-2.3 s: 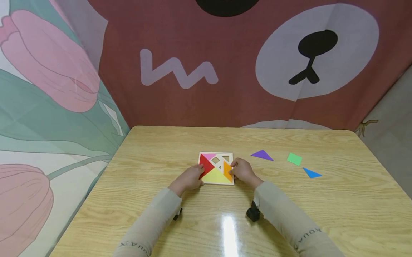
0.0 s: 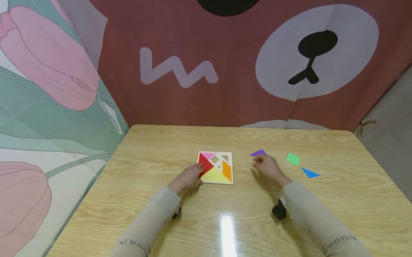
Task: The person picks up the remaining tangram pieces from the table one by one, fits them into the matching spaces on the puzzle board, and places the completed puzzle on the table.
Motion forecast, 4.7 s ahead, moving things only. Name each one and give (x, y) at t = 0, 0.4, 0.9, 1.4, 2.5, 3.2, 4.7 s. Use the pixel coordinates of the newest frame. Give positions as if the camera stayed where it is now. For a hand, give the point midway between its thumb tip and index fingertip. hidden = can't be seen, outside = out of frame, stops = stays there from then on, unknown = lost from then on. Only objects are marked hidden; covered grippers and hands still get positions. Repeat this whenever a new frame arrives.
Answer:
right hand: (255, 163) (263, 160) (268, 160) (273, 158) (284, 156) (289, 157) (292, 160)

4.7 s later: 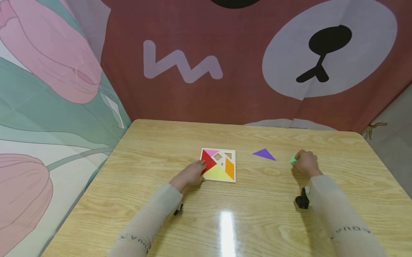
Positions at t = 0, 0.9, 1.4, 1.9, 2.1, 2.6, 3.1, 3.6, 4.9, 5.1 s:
green square tangram piece: (294, 159) (296, 161) (298, 166) (290, 166) (288, 164) (281, 164) (273, 164) (268, 163) (250, 163) (247, 163)
right hand: (297, 160) (299, 160) (302, 160) (294, 161) (292, 161) (286, 160) (279, 159) (275, 160) (257, 161) (255, 160)

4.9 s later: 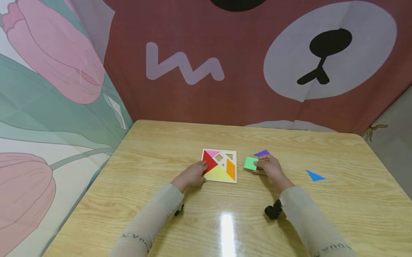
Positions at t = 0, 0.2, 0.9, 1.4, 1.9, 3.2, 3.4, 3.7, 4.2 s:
green square tangram piece: (251, 163) (249, 163) (242, 160) (237, 160) (233, 159) (225, 158) (225, 158) stops
right hand: (258, 162) (256, 161) (247, 157) (242, 157) (239, 156) (231, 157) (230, 157) stops

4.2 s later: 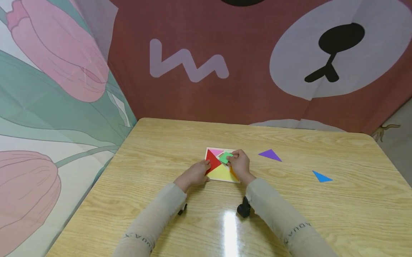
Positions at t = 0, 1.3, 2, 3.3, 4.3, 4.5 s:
right hand: (231, 156) (223, 160) (223, 163) (236, 156) (262, 157) (267, 158)

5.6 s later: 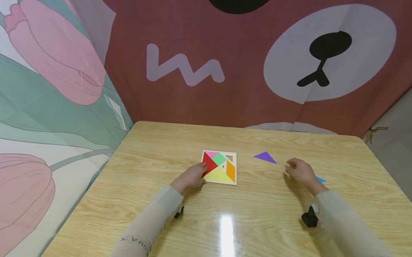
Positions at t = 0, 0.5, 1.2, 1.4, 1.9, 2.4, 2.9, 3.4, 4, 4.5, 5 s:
blue triangle tangram piece: (320, 180) (320, 180) (320, 180) (320, 180) (314, 177) (313, 181) (307, 181) (301, 178) (293, 177) (284, 176) (273, 175)
right hand: (289, 166) (301, 171) (314, 175) (315, 177) (317, 180) (318, 183) (311, 181) (302, 176) (294, 171) (288, 169) (278, 168)

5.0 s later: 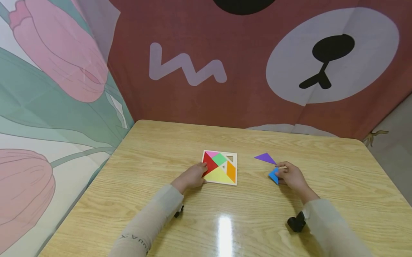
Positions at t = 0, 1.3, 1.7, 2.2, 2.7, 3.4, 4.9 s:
blue triangle tangram piece: (274, 176) (258, 172) (252, 170) (245, 169) (242, 168) (238, 166) (226, 164)
right hand: (278, 169) (264, 166) (258, 165) (250, 164) (249, 164) (244, 163) (232, 161)

